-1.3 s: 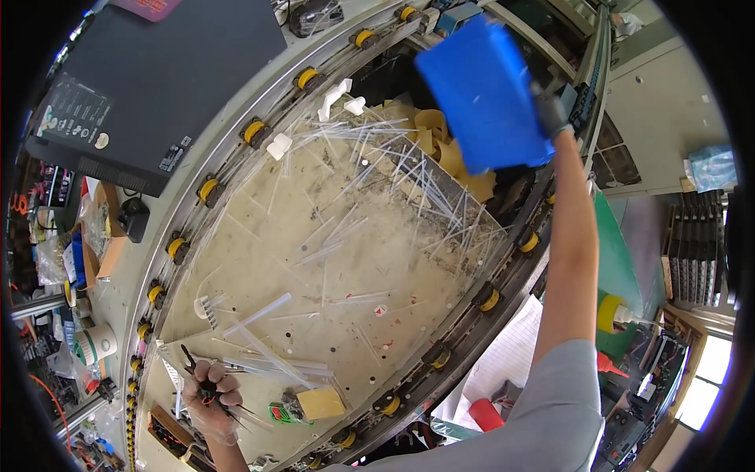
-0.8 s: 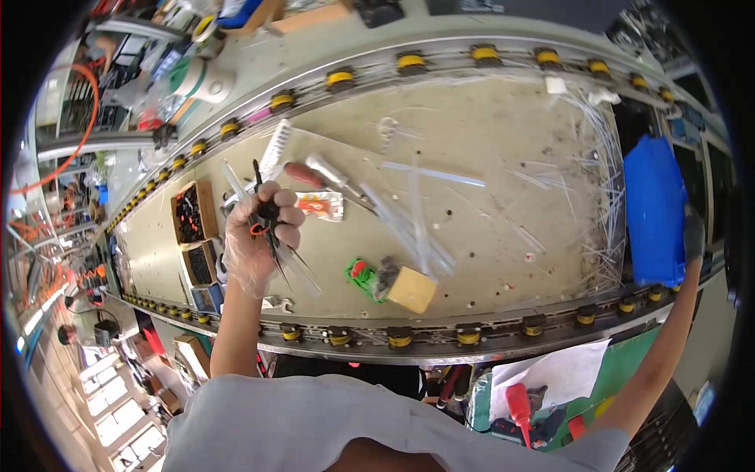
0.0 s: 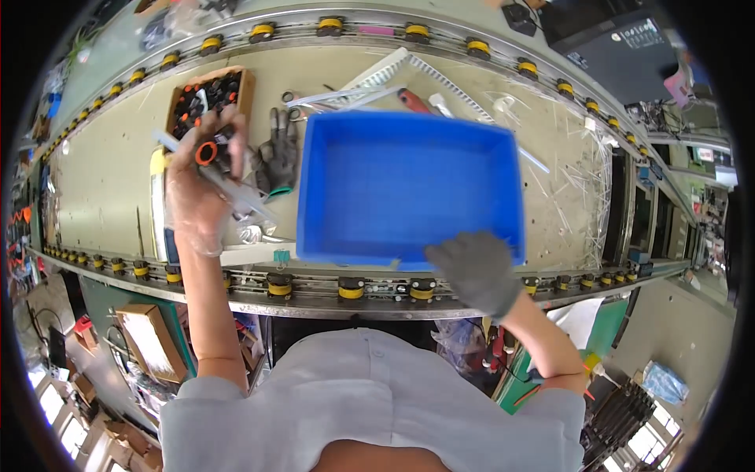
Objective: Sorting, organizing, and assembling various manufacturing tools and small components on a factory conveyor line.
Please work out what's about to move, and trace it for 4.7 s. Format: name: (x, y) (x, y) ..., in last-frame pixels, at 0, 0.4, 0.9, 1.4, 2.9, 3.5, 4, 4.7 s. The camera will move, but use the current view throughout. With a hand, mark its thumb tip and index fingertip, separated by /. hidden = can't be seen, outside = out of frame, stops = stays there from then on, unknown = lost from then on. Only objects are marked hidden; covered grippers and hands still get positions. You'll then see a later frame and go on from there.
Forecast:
blue plastic bin: (409, 189) (380, 191) (387, 197) (386, 177) (390, 178) (365, 230) (366, 214) (369, 216)
bunch of small black tools with a glue stick: (212, 159) (258, 224) (323, 198) (383, 207) (361, 225) (342, 253) stops
bunch of translucent glue sticks: (502, 184) (502, 184) (502, 184) (502, 184) (502, 184) (502, 184) (493, 162) (335, 210)
left hand: (194, 131)/(211, 119) (282, 171)/(297, 163) (363, 166)/(366, 166) (370, 208)/(374, 197) (351, 209)/(354, 201) (286, 198)/(283, 188) (281, 208)/(267, 182) (291, 210)/(283, 185)
right hand: (448, 269)/(435, 253) (399, 258)/(386, 247) (394, 253)/(394, 234) (396, 253)/(402, 237) (396, 255)/(404, 235) (505, 221)/(513, 209) (489, 187)/(507, 175) (373, 226)/(372, 200)

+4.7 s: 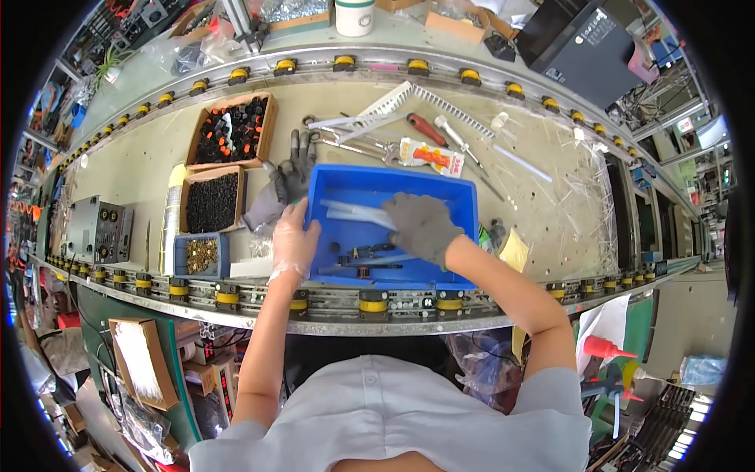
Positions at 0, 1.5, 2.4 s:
bunch of metal wrenches and glue sticks: (350, 133) (365, 97) (400, 204)
white and orange glue package: (432, 157) (432, 157) (479, 144)
left hand: (314, 223)/(306, 199) (352, 116)/(355, 100) (382, 211)/(392, 199)
right hand: (397, 234)/(395, 210) (389, 196)/(390, 170) (478, 177)/(500, 141)

